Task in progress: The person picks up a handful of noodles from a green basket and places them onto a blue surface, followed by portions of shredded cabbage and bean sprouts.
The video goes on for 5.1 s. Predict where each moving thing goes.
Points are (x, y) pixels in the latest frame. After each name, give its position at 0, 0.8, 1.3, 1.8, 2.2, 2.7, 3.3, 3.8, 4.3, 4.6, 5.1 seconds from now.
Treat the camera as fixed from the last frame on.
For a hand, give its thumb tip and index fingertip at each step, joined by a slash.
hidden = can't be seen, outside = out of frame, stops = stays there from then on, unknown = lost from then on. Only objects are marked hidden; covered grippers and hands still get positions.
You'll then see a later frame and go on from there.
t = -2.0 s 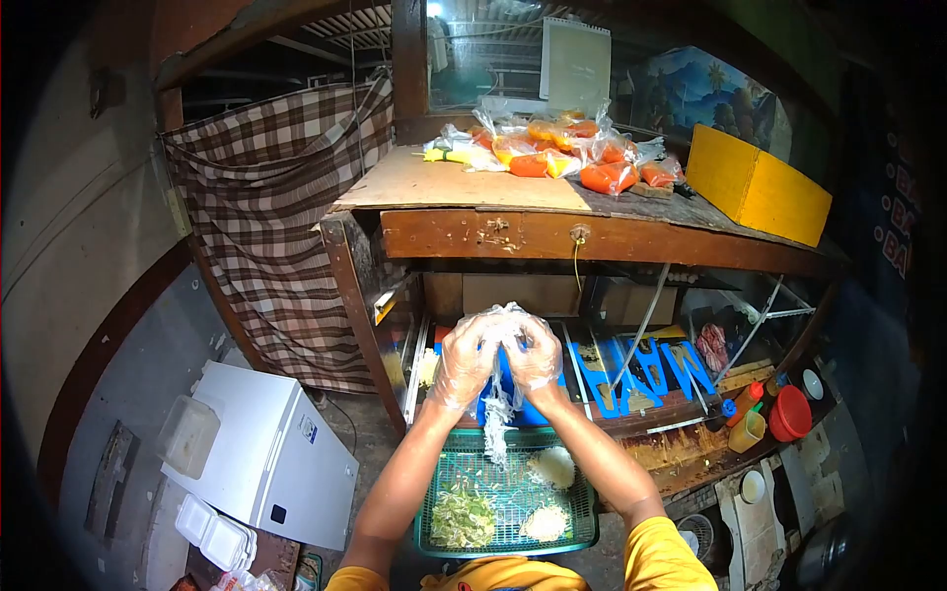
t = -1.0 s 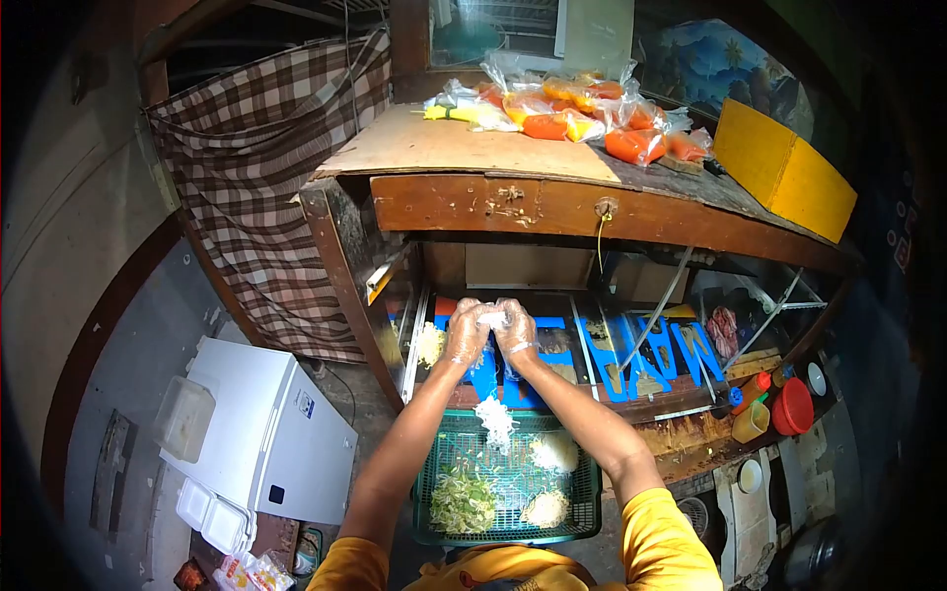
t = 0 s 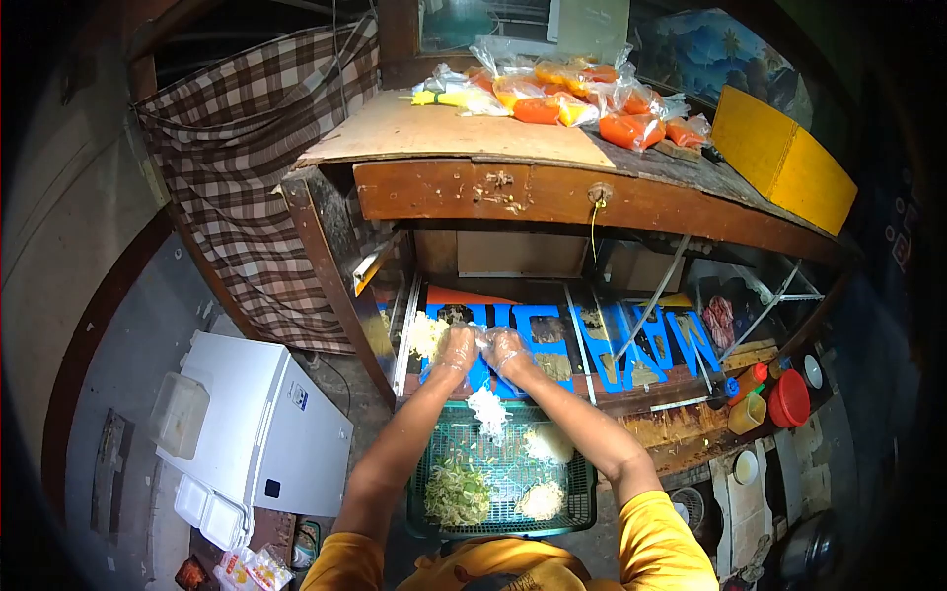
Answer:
handful of white noodles: (487, 412) (487, 412) (494, 417) (492, 417) (495, 416) (496, 385) (493, 328) (488, 298) (483, 318) (481, 329) (479, 332)
left hand: (470, 341)/(476, 335) (486, 382)/(492, 359) (488, 430)/(495, 393) (486, 423)/(493, 397) (489, 421)/(498, 409) (488, 390)/(498, 376) (486, 333)/(496, 317) (483, 297)/(493, 285) (475, 322)/(479, 304) (475, 331)/(482, 315) (474, 338)/(485, 319)
right hand: (485, 347)/(485, 343) (495, 387)/(491, 362) (498, 429)/(495, 393) (501, 427)/(497, 400) (502, 423)/(502, 405) (502, 391)/(501, 375) (497, 331)/(498, 316) (493, 298)/(493, 288) (486, 324)/(485, 301) (483, 334)/(479, 316) (479, 340)/(474, 326)

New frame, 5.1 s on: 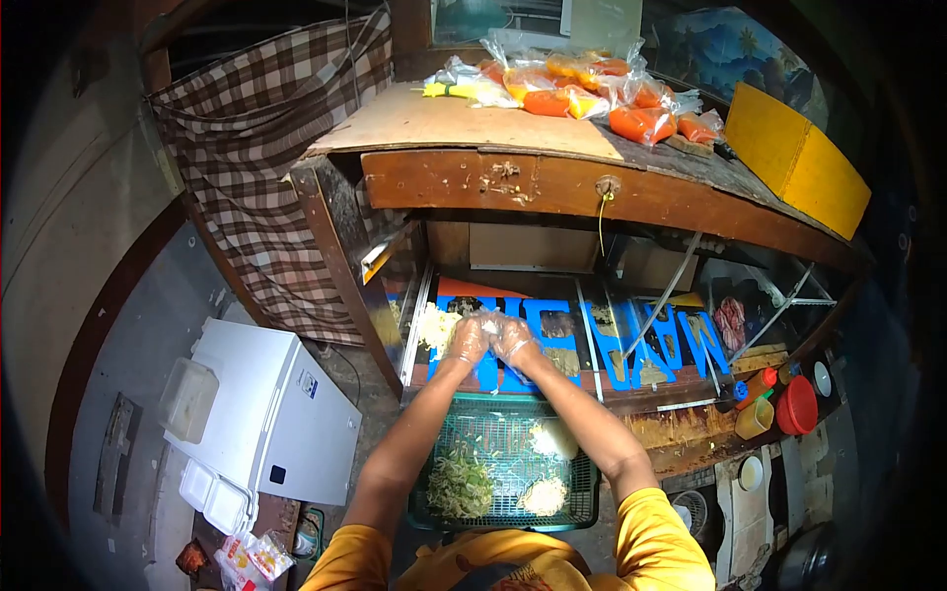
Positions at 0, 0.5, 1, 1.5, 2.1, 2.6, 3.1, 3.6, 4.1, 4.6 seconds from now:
handful of thin white shreds: (553, 437) (553, 437) hidden hidden (565, 433) (560, 431) (560, 432) (565, 431) (573, 425) (580, 423)
left hand: (483, 331)/(495, 311) (500, 347)/(513, 327) (530, 390)/(540, 366) (552, 436)/(566, 414) (554, 447)/(564, 427) (550, 442)/(559, 430) (550, 442)/(558, 432) (559, 441)/(566, 422) (565, 432)/(572, 422) (569, 426)/(577, 417)
right hand: (487, 333)/(483, 318) (510, 352)/(510, 329) (537, 394)/(542, 370) (557, 439)/(563, 420) (563, 451)/(570, 437) (556, 445)/(557, 437) (558, 444)/(562, 438) (568, 436)/(572, 429) (566, 438)/(575, 419) (572, 431)/(576, 421)

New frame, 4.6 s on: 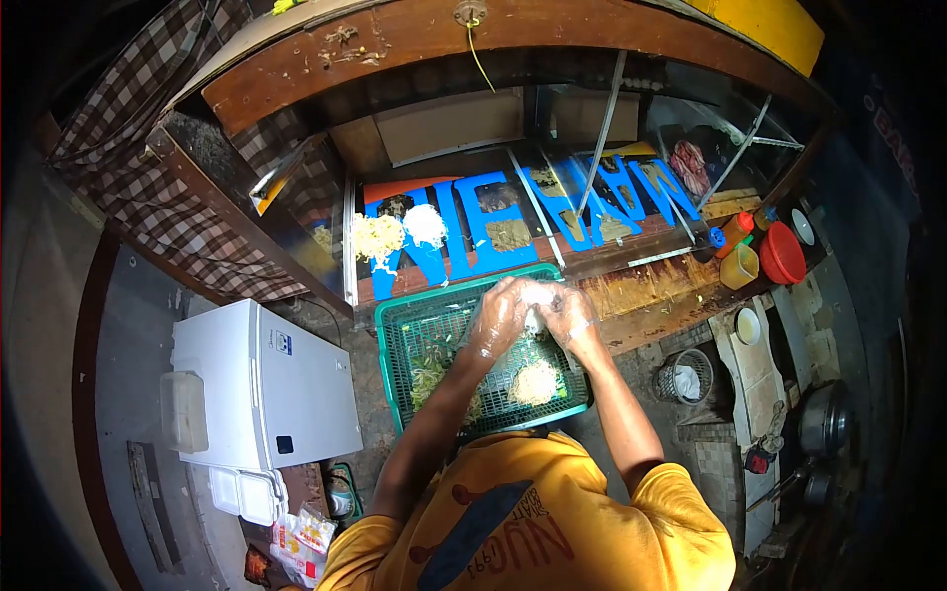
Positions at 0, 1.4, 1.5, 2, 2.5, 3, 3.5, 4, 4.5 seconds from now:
handful of thin white shreds: (537, 294) (485, 251) (478, 246) (431, 210) (410, 188) (415, 189) (423, 212) stops
left hand: (530, 301)/(537, 290) (479, 260)/(483, 234) (466, 256)/(472, 232) (421, 223)/(427, 194) (395, 201)/(404, 169) (402, 204)/(408, 174) (411, 217)/(419, 201) (420, 223)/(422, 215) (418, 222)/(418, 199)
right hand: (538, 307)/(539, 295) (488, 255)/(490, 240) (478, 250)/(481, 234) (437, 217)/(437, 198) (415, 192)/(415, 174) (421, 194)/(417, 180) (426, 219)/(416, 207) stops

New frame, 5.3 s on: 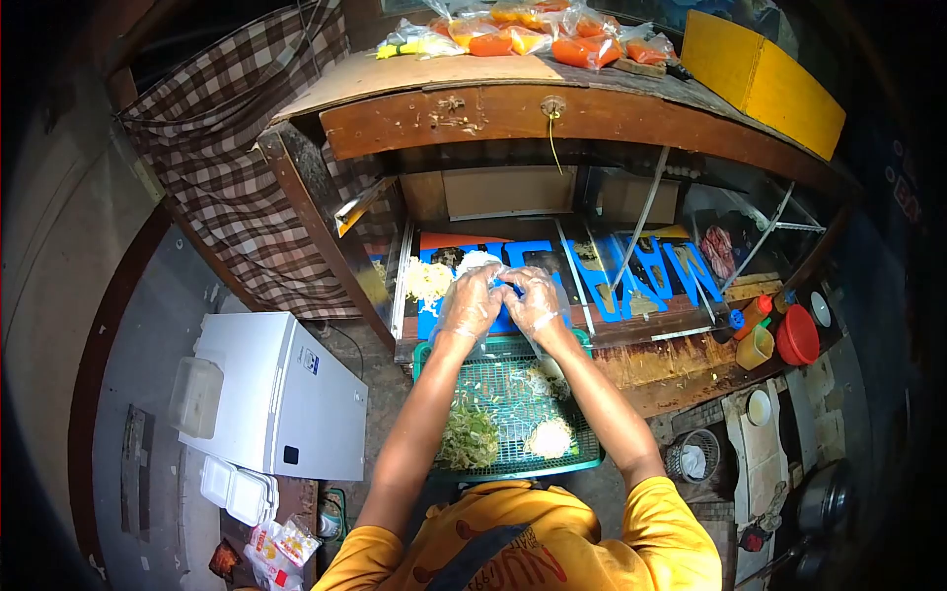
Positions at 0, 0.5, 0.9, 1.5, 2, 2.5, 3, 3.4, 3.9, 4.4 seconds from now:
left hand: (497, 291)/(496, 266) (514, 321)/(510, 299) (512, 345)/(512, 321) (526, 393)/(533, 376) (528, 393)/(531, 368) (531, 390)/(532, 358) (538, 390)/(538, 359) (543, 384)/(549, 360) (537, 381)/(543, 366) (536, 383)/(536, 371)
right hand: (507, 292)/(505, 278) (522, 324)/(520, 309) (521, 353)/(522, 341) (540, 397)/(547, 378) (546, 394)/(566, 365) (560, 381)/(561, 361) (555, 377)/(557, 361) (550, 377)/(549, 361) (549, 379)/(550, 365) (544, 381)/(546, 372)

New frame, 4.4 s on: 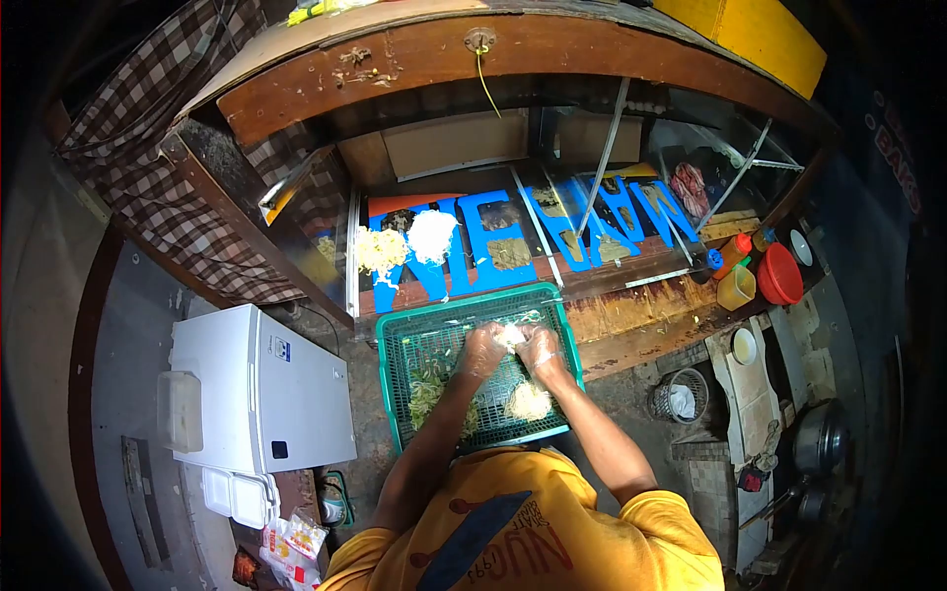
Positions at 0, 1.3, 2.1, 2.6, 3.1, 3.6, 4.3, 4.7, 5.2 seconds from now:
small handful of thin white shreds: (511, 337) (463, 288) (433, 229) (428, 224) (427, 227) (429, 229) (440, 238) stops
left hand: (506, 344)/(505, 331) (461, 295)/(453, 288) (429, 236)/(427, 226) (423, 227)/(421, 220) (430, 236)/(426, 219) (427, 233)/(421, 215) (427, 247)/(425, 230) (435, 274)/(432, 257) (441, 320)/(437, 305)
right hand: (515, 341)/(516, 331) (468, 291)/(465, 281) (442, 233)/(433, 223) (435, 227)/(429, 219) (433, 226)/(426, 231) (431, 235)/(431, 225) (435, 254)/(434, 231) (444, 284)/(441, 255) (485, 329)/(484, 298)

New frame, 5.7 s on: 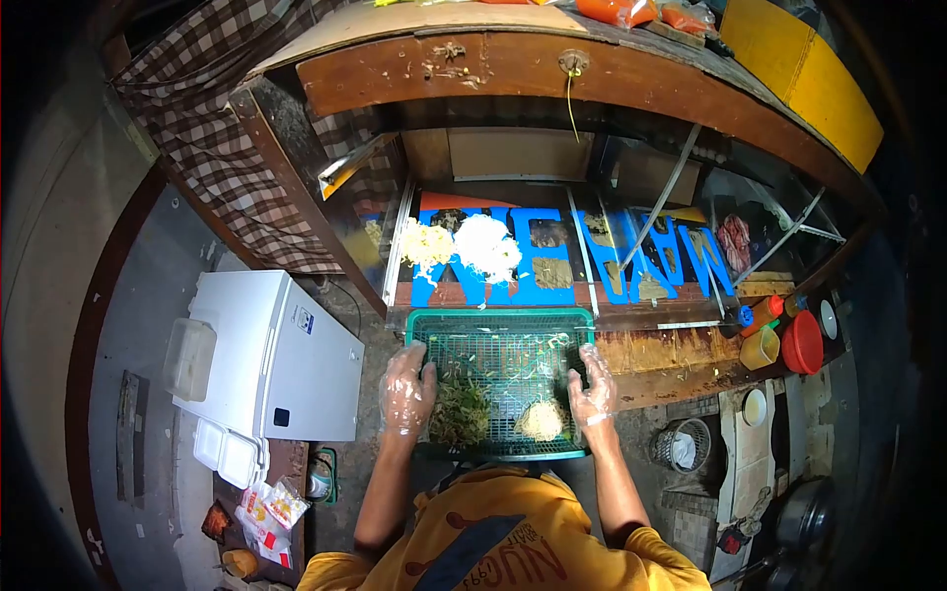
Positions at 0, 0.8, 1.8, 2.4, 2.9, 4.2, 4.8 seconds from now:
green plastic basket: (500, 384) (502, 386) (552, 393) (609, 390) (645, 390) (663, 374) (671, 371)
left hand: (428, 366)/(422, 349) (413, 392)/(411, 387) (472, 397)/(470, 388) (545, 398)/(540, 394) (598, 395)/(593, 385) (622, 384)/(616, 378) (635, 380)/(628, 379)
right hand: (576, 375)/(583, 351) (595, 393)/(605, 378) (649, 399)/(657, 387) (694, 386)/(699, 376) (718, 383)/(725, 373) (735, 366)/(739, 353) (741, 365)/(745, 351)

